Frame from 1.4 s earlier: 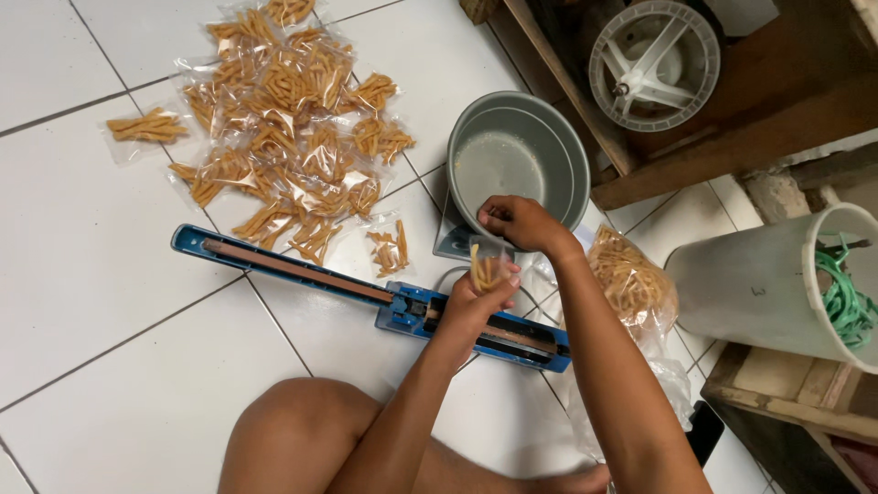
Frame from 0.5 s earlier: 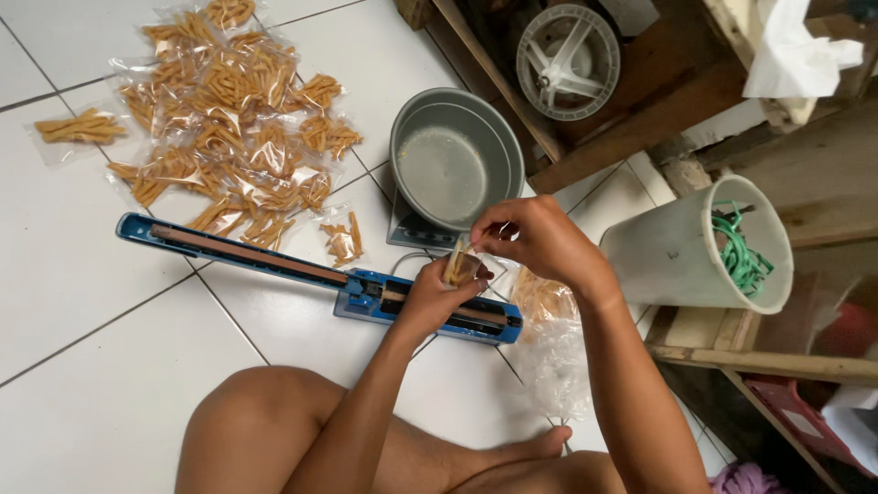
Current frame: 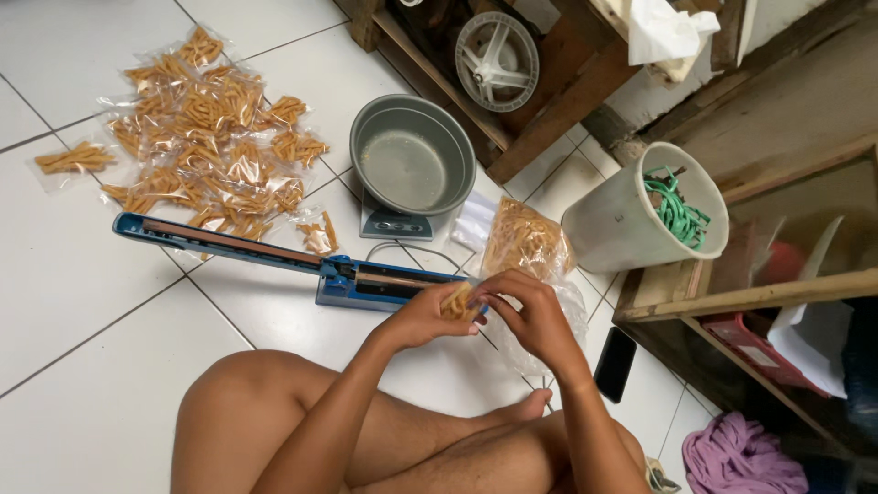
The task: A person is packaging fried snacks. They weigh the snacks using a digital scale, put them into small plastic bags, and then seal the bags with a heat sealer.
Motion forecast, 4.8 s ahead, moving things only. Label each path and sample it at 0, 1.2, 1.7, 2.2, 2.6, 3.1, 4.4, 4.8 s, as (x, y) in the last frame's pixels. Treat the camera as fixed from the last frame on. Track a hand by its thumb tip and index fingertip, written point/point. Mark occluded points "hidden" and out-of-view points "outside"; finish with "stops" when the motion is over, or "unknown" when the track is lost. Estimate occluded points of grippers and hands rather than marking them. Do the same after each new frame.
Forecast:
small clear snack bag: (462, 302) (470, 339) (457, 308) (450, 302) (450, 282) (429, 264) stops
left hand: (485, 336)/(487, 303) (482, 327)/(474, 319) (434, 291)/(431, 296) (440, 288)/(452, 307) (440, 276)/(446, 280) (417, 284)/(422, 286) (437, 336)/(435, 284) (439, 342)/(432, 284)
right hand: (482, 299)/(476, 296) (484, 323)/(494, 290) (485, 312)/(479, 302) (465, 301)/(461, 293) (471, 274)/(461, 274) (439, 295)/(437, 276) (437, 294)/(429, 277) (437, 298)/(437, 269)

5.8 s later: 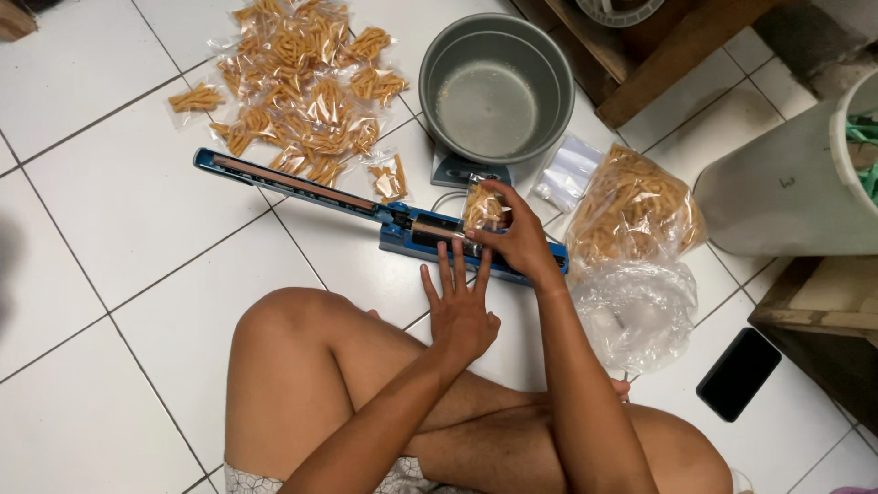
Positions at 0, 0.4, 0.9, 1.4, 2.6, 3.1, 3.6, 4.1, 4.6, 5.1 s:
small clear snack bag: (483, 213) (481, 212) (471, 217) (461, 213) (474, 207) (482, 202) (484, 204) (482, 205) (467, 206) (474, 210)
blue heat sealer: (428, 236) (428, 236) (428, 236) (428, 236) (463, 236) (459, 234) (460, 233) (460, 233) (464, 235) (412, 235)
left hand: (490, 314)/(486, 250) (485, 316)/(484, 252) (483, 321)/(484, 253) (483, 317)/(482, 268) (483, 315)/(480, 252) (485, 311)/(483, 253) (476, 311)/(475, 251) (477, 309)/(474, 252) (472, 306)/(470, 252) (467, 318)/(473, 266)
right hand: (460, 234)/(481, 181) (474, 239)/(488, 187) (502, 217)/(502, 201) (431, 224)/(437, 188) (529, 220)/(520, 212) (530, 221)/(520, 229) (529, 222)/(522, 230) (529, 222)/(521, 230) (559, 224)/(575, 212) (355, 197)/(358, 155)

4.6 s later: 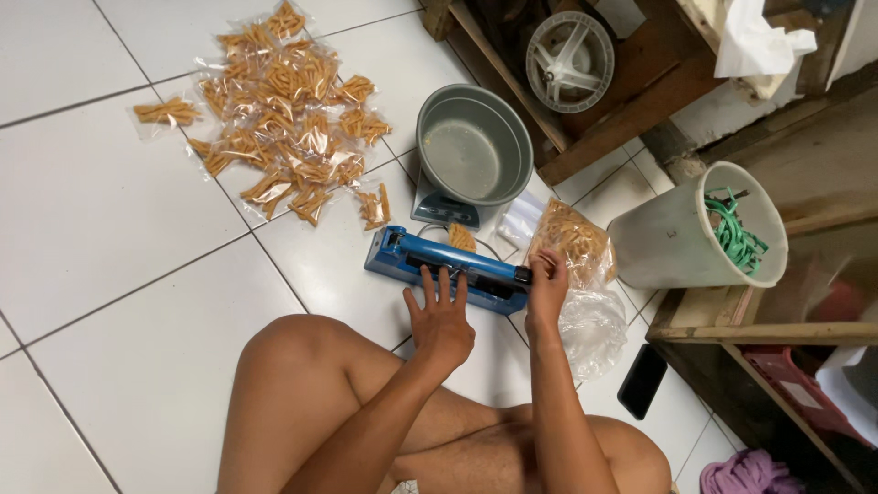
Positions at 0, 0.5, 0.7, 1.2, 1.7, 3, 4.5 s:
small clear snack bag: (461, 239) (463, 242) (458, 243) (462, 240) (460, 286) (468, 288) (480, 293)
blue heat sealer: (442, 266) (416, 262) stops
left hand: (464, 327)/(461, 279) (458, 338)/(460, 292) (451, 329)/(455, 289) (471, 306)/(461, 290) (450, 267)/(463, 283) (467, 285)/(465, 278) (494, 296)/(476, 275)
right hand: (533, 257)/(543, 249) (382, 223)/(385, 186) (348, 227)/(348, 205) (448, 256)/(475, 213) (472, 251)/(474, 233) (506, 280)/(492, 285) (498, 278)/(497, 265)

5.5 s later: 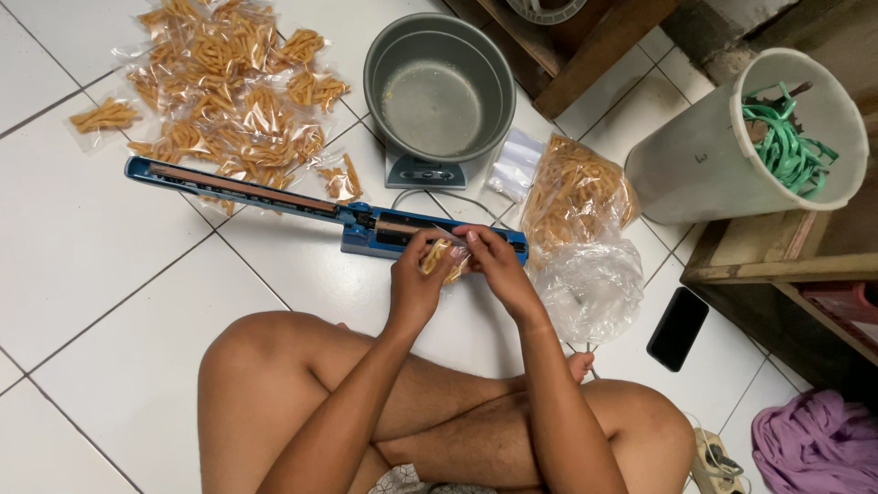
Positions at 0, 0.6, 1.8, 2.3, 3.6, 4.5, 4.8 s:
blue heat sealer: (394, 233) (394, 233) (393, 242) (420, 240) (420, 233) stops
left hand: (456, 246)/(448, 236) (437, 249)/(432, 246) (443, 252)/(442, 254) (440, 250)/(435, 249) stops
right hand: (468, 230)/(454, 228) (451, 238)/(453, 224) (305, 218)/(306, 187) (513, 221)/(516, 216) (481, 214)/(477, 224) stops

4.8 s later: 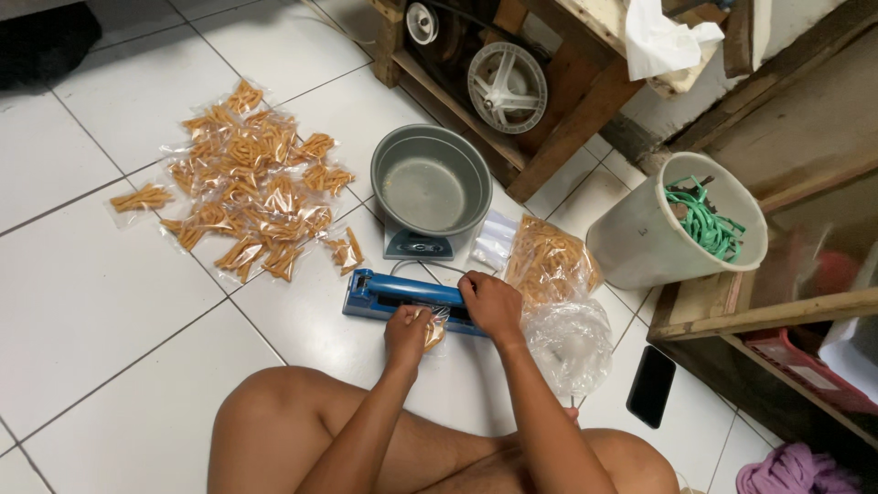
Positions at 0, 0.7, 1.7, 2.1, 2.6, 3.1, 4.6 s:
small clear snack bag: (432, 329) (434, 320) (427, 316) (431, 316) (435, 316) (430, 319) (307, 244)
blue heat sealer: (412, 299) (395, 290) stops
left hand: (432, 312)/(429, 312) (430, 311)/(429, 312) (429, 312)/(429, 311) (428, 313)/(427, 311) (430, 309)/(431, 309) (425, 306)/(428, 310) (326, 257)/(322, 243)
right hand: (466, 280)/(462, 286) (435, 267)/(435, 243) (435, 296)/(432, 280) (452, 296)/(445, 287) (451, 299)/(450, 297) (435, 294)/(435, 280) (331, 236)/(333, 221)

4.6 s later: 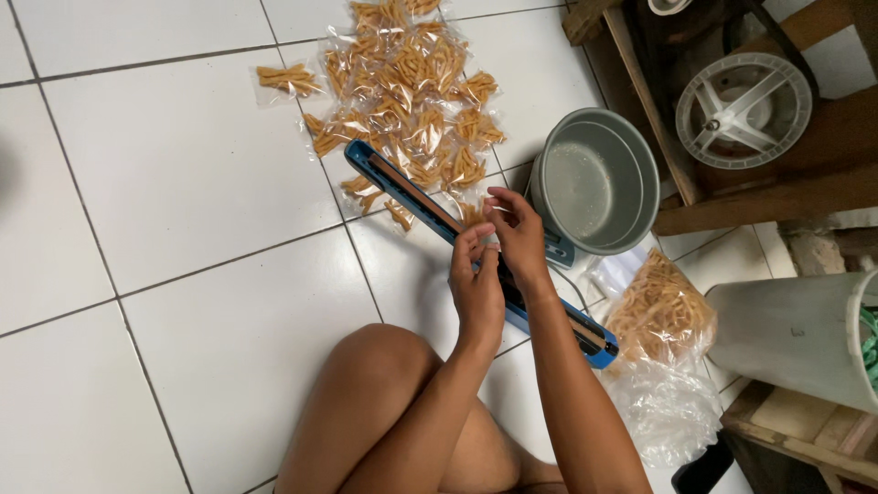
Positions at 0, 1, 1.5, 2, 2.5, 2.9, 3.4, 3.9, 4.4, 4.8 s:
left hand: (490, 241)/(487, 221) (624, 398)/(619, 388) (656, 418)/(631, 379) (679, 412)/(638, 376) (665, 406)/(633, 375) (651, 396)/(621, 373) (658, 411)/(616, 381) (673, 405)/(636, 369) (655, 383)/(630, 364) (668, 400)/(640, 373)
right hand: (483, 208)/(489, 190) (692, 432)/(685, 436) (589, 355)/(585, 363) (576, 342)/(572, 349) (577, 347)/(572, 351) (602, 361)/(593, 363) (636, 389)/(629, 393) (631, 386)/(622, 386) (610, 379)/(604, 381) (612, 384)/(616, 386)

